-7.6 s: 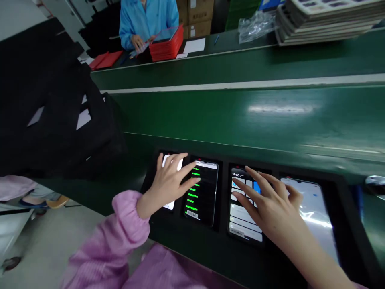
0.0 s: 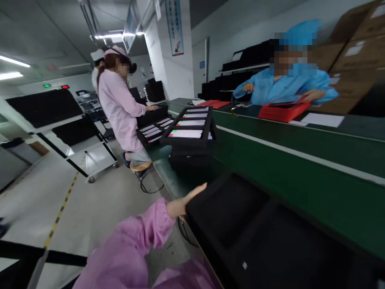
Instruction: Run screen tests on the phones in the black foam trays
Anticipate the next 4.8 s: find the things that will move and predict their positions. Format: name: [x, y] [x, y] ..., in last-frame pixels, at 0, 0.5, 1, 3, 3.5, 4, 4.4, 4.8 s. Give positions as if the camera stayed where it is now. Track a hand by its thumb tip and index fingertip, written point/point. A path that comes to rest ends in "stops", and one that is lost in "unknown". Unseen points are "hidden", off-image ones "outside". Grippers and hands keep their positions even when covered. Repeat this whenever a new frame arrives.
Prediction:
black foam tray with two phones: [277, 245] outside stops

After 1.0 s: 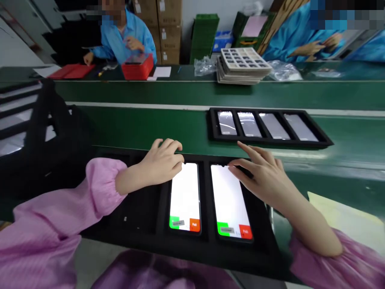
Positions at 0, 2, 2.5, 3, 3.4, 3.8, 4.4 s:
clear screen film with barcode label: [230, 202] [229, 176] [228, 200] stops
clear screen film with barcode label: [185, 197] [185, 197] [175, 229] [186, 204] [195, 160] [186, 196] [186, 196]
left hand: [180, 162]/[180, 168] [181, 163]/[178, 165] [151, 242]/[159, 253] [155, 161]/[165, 159] [141, 209]/[153, 205] [150, 215]/[160, 212] [169, 182]/[177, 173]
right hand: [230, 167]/[229, 166] [239, 169]/[245, 174] unknown

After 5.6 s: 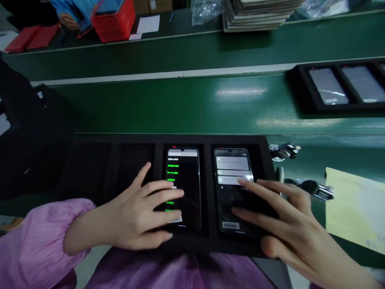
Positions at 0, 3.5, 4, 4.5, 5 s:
left hand: [162, 212]/[178, 208] [169, 225]/[178, 211] [167, 224]/[177, 211] [160, 191]/[164, 166] [161, 169]/[171, 160]

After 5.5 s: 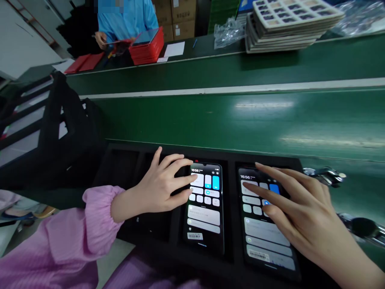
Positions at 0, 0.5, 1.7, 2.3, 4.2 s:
black foam tray with two phones: [183, 207] [183, 207] [196, 146] [252, 120] [252, 120]
clear screen film with barcode label: hidden hidden [251, 216] [251, 216] [263, 236]
left hand: [186, 185]/[195, 179] [184, 185]/[194, 175] [122, 140]/[137, 133] [187, 165]/[186, 169] [187, 182]/[191, 174]
right hand: [263, 201]/[247, 187] [274, 200]/[252, 185] [307, 149]/[285, 141] [245, 175]/[243, 174] [283, 230]/[273, 242]

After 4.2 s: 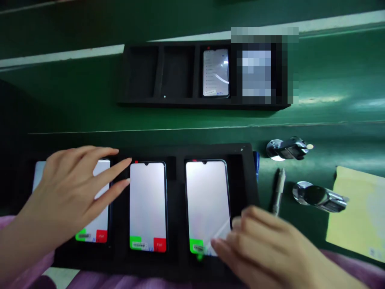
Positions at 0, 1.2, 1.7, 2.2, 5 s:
black foam tray with four phones: [123, 207] [123, 207] [123, 207] [143, 204] [143, 189]
clear screen film with barcode label: [211, 237] [205, 207] stops
clear screen film with barcode label: [148, 206] [146, 263] [149, 226] [152, 192] [148, 196]
left hand: [119, 185]/[131, 170] outside [75, 221]/[89, 235] [50, 184]/[79, 190] [50, 154]/[57, 155]

